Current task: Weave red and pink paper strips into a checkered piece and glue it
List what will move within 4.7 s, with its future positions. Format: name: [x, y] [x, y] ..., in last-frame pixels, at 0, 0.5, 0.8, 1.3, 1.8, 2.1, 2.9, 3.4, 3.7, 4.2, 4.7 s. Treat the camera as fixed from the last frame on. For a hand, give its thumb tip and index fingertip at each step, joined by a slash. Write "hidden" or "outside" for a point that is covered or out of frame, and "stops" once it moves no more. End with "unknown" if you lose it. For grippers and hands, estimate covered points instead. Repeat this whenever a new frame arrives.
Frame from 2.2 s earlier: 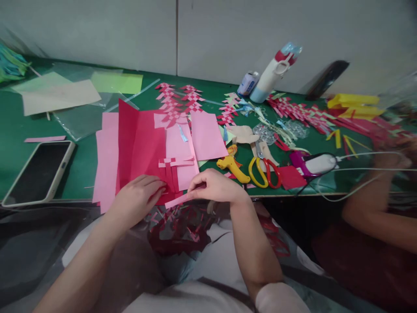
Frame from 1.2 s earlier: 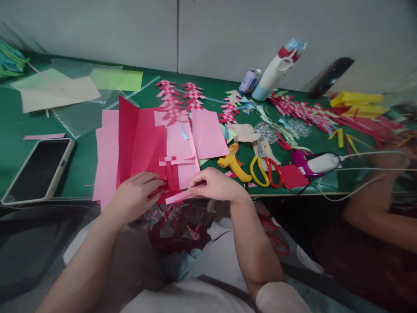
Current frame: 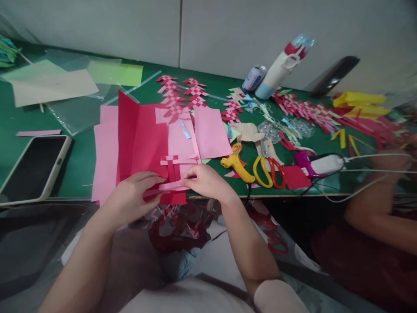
folded pink paper strip: [174, 185] [176, 183] [179, 180] [179, 181] [180, 182] [182, 187] [177, 179] [175, 179] [175, 175] stops
left hand: [160, 192]/[165, 181] [163, 187]/[165, 182] [163, 192]/[165, 188] [163, 199]/[167, 198] [163, 199]/[168, 198] [163, 198]/[168, 197] [160, 193]/[164, 192] [162, 192]/[160, 188] [162, 193]/[161, 189] [163, 185]/[169, 176] [162, 185]/[168, 179]
right hand: [181, 182]/[185, 189] [179, 179]/[183, 186] [179, 176]/[179, 179] [178, 175]/[180, 178] [182, 178]/[182, 181] [181, 180]/[184, 185] [180, 170]/[178, 167] [178, 170]/[176, 169] [178, 166]/[177, 165] [177, 168]/[176, 169] [182, 176]/[179, 173]

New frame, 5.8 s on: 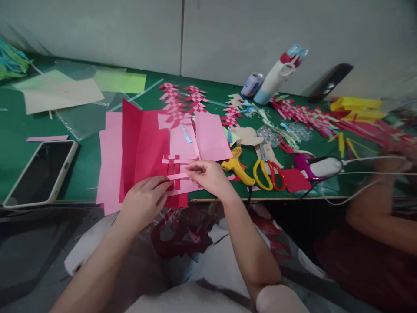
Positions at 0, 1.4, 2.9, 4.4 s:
left hand: [165, 190]/[171, 183] [171, 177]/[168, 181] stops
right hand: [189, 172]/[184, 170] [180, 178]/[179, 174] [181, 178]/[181, 179] [176, 178]/[179, 176]

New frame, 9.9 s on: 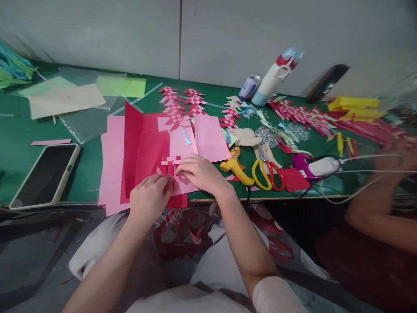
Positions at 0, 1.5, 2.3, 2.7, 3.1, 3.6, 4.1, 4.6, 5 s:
left hand: [170, 181]/[169, 180] [157, 191]/[166, 191] [173, 201]/[182, 191] [172, 201]/[180, 192] [176, 203]/[184, 191] stops
right hand: [181, 173]/[175, 177] [182, 161]/[179, 165] [178, 156]/[178, 158] [181, 167]/[180, 163] [186, 179]/[184, 175] [185, 177]/[185, 177] stops

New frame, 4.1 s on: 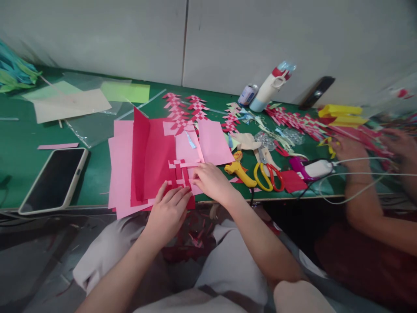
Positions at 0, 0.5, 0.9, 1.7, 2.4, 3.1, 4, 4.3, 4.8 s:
right hand: [191, 179]/[194, 180] [191, 179]/[193, 180] [190, 178]/[193, 181] [193, 179]/[193, 178] [198, 177]/[193, 176] [201, 171]/[195, 170] [198, 168]/[194, 169] [194, 176]/[193, 174] [189, 173]/[189, 174]

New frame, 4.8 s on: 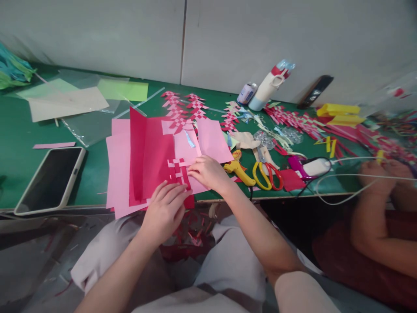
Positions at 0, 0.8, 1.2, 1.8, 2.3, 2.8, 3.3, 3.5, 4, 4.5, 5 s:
folded pink paper strip: [187, 172] [187, 169] [188, 166] [186, 162] [183, 163] [182, 165] [179, 176] stops
red and pink woven strip piece: [180, 171] [180, 168] [181, 165] [180, 163] [180, 163] [178, 167] [175, 179] [176, 180] stops
left hand: [179, 200]/[189, 191] [169, 183]/[170, 176] [172, 183]/[174, 171] [182, 191]/[187, 180] [182, 191]/[187, 180] [172, 184]/[175, 175] [177, 181]/[176, 175] [178, 182]/[175, 178] [179, 182]/[179, 180] [178, 178]/[177, 180] [182, 183]/[179, 182]
right hand: [188, 172]/[188, 173] [188, 172]/[188, 174] [189, 167]/[189, 169] [188, 160]/[188, 162] [177, 160]/[178, 152] [180, 160]/[174, 155] [174, 176]/[171, 167] [179, 173]/[176, 166] [182, 170]/[183, 172] [181, 171]/[186, 175] [180, 176]/[185, 178]

